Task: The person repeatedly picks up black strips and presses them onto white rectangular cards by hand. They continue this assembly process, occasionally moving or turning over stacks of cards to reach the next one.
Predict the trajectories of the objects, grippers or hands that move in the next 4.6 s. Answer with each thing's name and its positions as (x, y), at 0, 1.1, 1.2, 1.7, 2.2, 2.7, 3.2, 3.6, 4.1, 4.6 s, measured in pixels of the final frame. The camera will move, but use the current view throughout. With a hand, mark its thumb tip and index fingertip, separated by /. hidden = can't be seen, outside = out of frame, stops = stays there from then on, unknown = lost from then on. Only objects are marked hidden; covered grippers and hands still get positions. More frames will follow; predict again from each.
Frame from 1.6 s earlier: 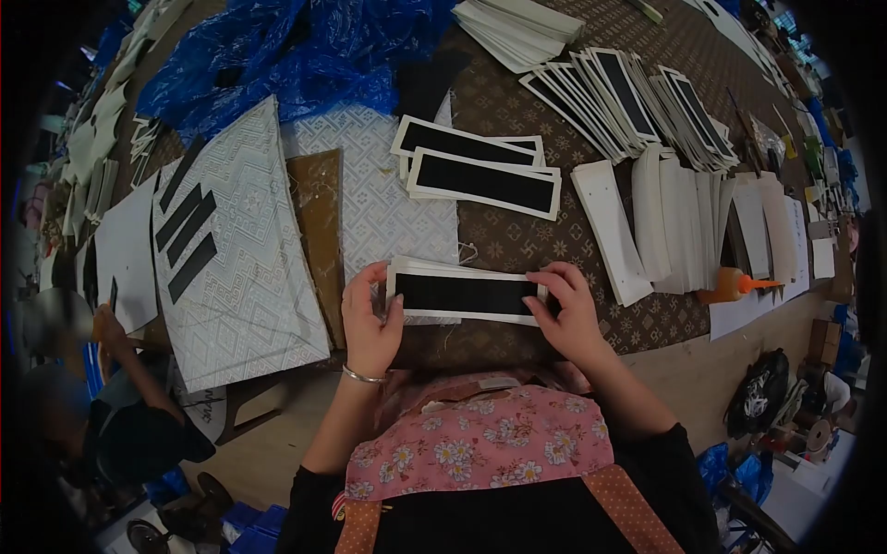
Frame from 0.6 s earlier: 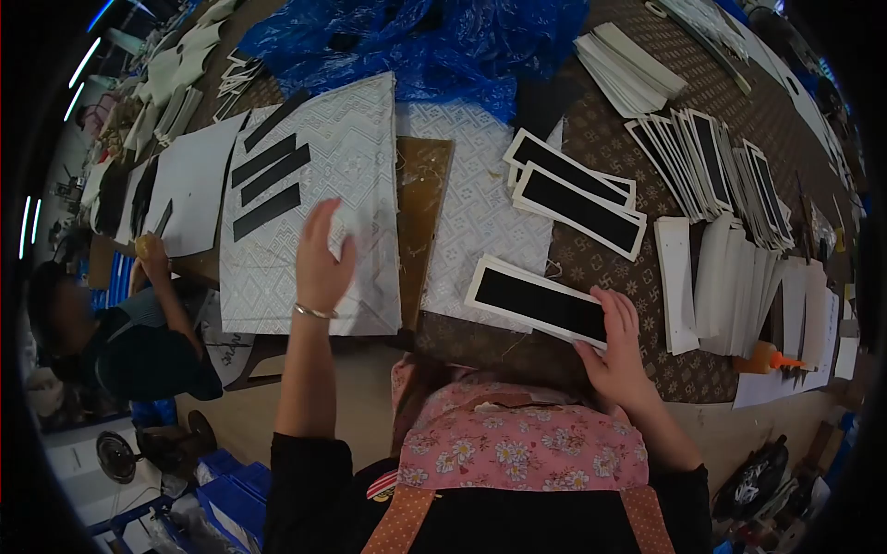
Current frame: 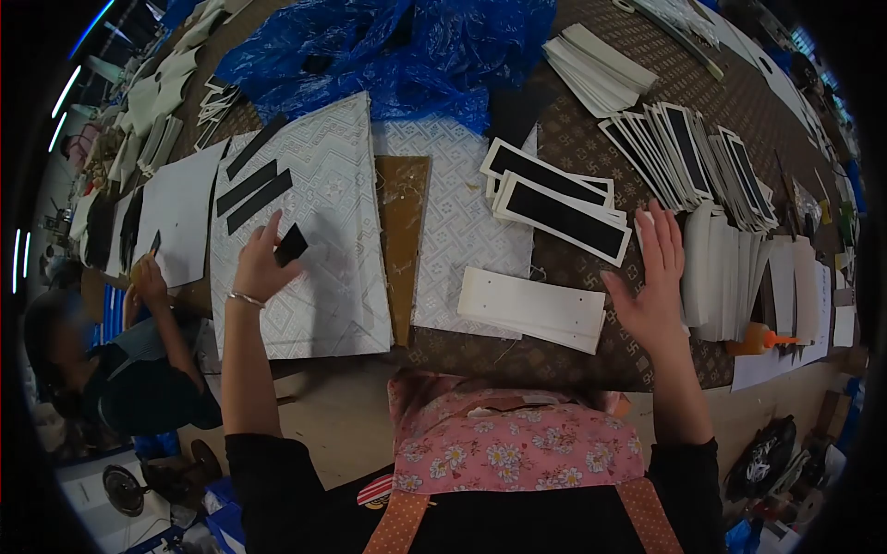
black strip: (287, 249) (539, 315) (533, 310) (531, 309) (536, 309) (535, 310) (534, 310) (531, 310) (530, 310) (537, 300)
left hand: (295, 267)/(281, 213) (490, 343)/(477, 277) (479, 339)/(464, 277) (472, 322)/(467, 288) (471, 319)/(469, 289) (469, 320)/(472, 294) (468, 320)/(473, 294) (474, 322)/(490, 298) (469, 334)/(491, 314) (294, 197)/(291, 162)
right hand: (607, 277)/(634, 219) (559, 336)/(556, 312) (553, 332)/(548, 308) (547, 330)/(541, 306) (587, 307)/(598, 276) (591, 310)/(604, 285) (590, 309)/(603, 284) (587, 312)/(588, 294) (586, 320)/(585, 303) (568, 326)/(567, 276)

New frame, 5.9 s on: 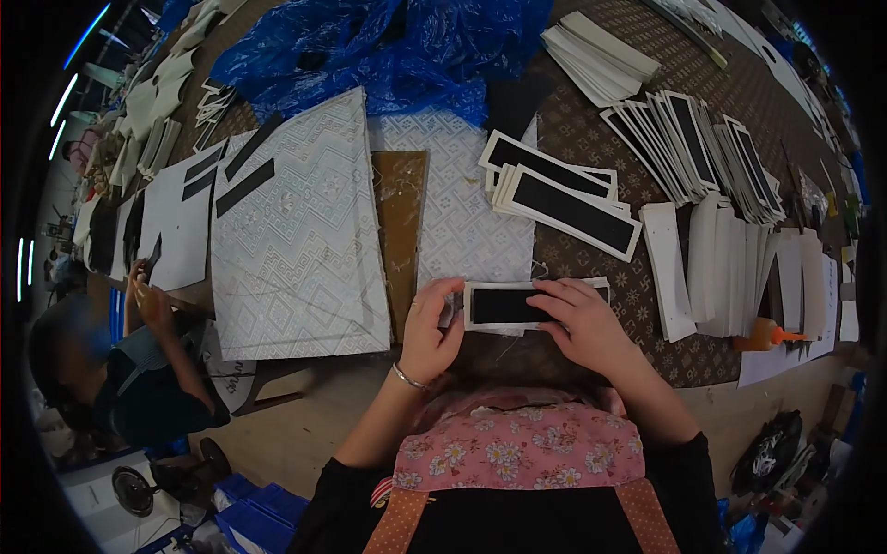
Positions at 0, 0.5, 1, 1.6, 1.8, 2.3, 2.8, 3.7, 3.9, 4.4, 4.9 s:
black strip: (534, 306) (532, 305) (536, 305) (538, 305) (538, 305) (536, 305) (533, 306) (575, 212) stops
white rectangular card: (535, 305) (535, 304) (537, 305) (540, 304) (540, 305) (537, 305) (534, 306) (575, 212) stops
black strip: (245, 187) (245, 187) (245, 187) (245, 187) (245, 187) (245, 187) (245, 187) (367, 227) (397, 243) (397, 266) (528, 316)
left hand: (456, 314)/(457, 281) (464, 315)/(461, 284) (474, 312)/(467, 283) (473, 315)/(479, 295) (472, 315)/(479, 295) (528, 349)/(541, 315) (460, 337)/(469, 294) (390, 283)/(374, 222) (408, 307)/(404, 247) (414, 290)/(445, 254) (468, 341)/(456, 277)
right hand: (546, 328)/(534, 303) (541, 329)/(530, 303) (540, 328)/(530, 303) (594, 304)/(617, 266) (594, 303)/(616, 266) (564, 321)/(555, 293) (578, 332)/(576, 301) (564, 297)/(572, 241) (541, 315)/(542, 263) (535, 334)/(537, 288) (541, 350)/(547, 317)

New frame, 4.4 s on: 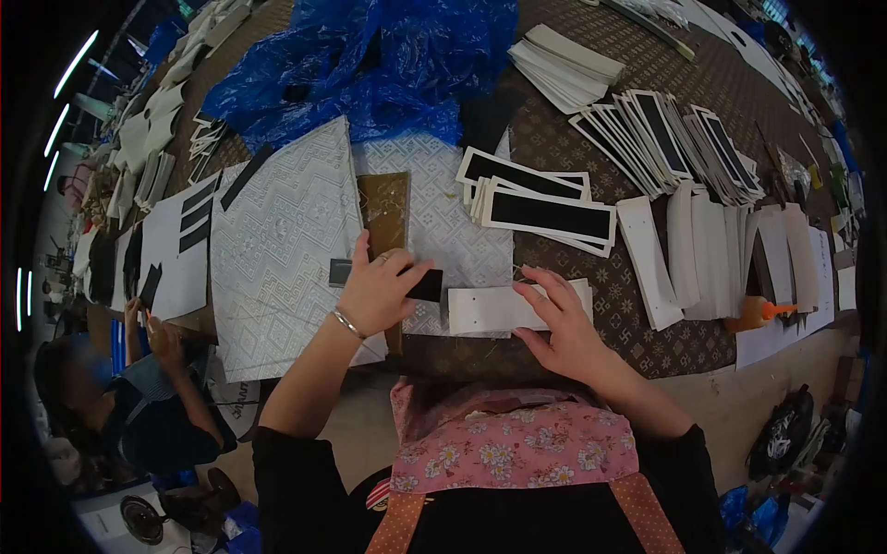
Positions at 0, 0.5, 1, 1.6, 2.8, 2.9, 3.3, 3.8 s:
black strip: (385, 280) (507, 312) (515, 307) (517, 305) (521, 307) (523, 306) stops
left hand: (404, 302)/(429, 266) (454, 343)/(438, 283) (458, 321)/(447, 288) (461, 324)/(456, 289) (461, 327)/(461, 298) (460, 328)/(460, 299) (460, 327)/(461, 297) (507, 321)/(517, 301)
right hand: (520, 333)/(516, 288) (525, 346)/(527, 314) (530, 327)/(522, 305) (531, 328)/(521, 306) (571, 297)/(573, 268) (588, 296)/(590, 270) (578, 303)/(580, 286) (565, 309)/(562, 291)

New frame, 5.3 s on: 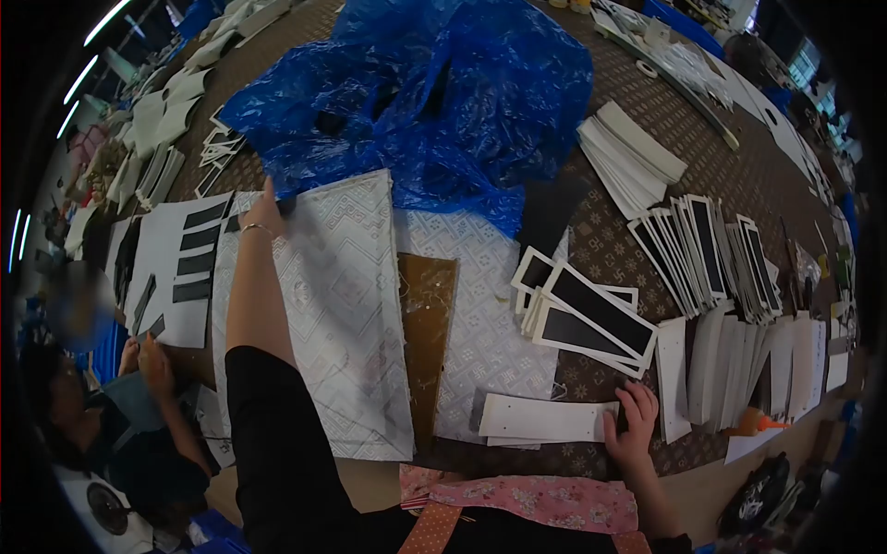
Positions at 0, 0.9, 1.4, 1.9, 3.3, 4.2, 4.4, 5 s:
black strip: (270, 212) (317, 300) (566, 492) (559, 446) (573, 433) stops
left hand: (280, 233)/(270, 180) (310, 304)/(303, 265) (526, 482)/(531, 432) (476, 424)/(481, 390) (486, 425)/(500, 404) (485, 422)/(499, 402) (485, 422)/(499, 403) (521, 460)/(534, 416)
right hand: (608, 419)/(619, 395) (606, 427)/(623, 407) (550, 471)/(563, 455) (557, 446)/(557, 429) (597, 425)/(615, 399) (597, 423)/(607, 403) (597, 423)/(606, 404) (570, 452)/(574, 418)

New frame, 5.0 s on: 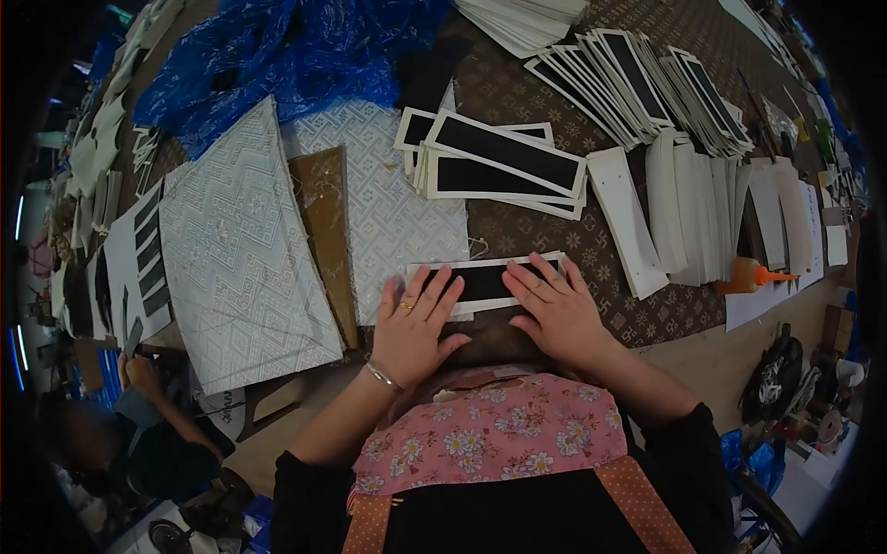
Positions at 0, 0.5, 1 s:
black strip: (486, 283) (485, 285) (495, 147)
white rectangular card: (486, 283) (482, 288) (491, 146)
left hand: (461, 340)/(456, 283) (432, 326)/(399, 276) (446, 146)/(394, 120)
right hand: (516, 322)/(507, 278) (530, 308)/(521, 261) (517, 186)/(519, 123)

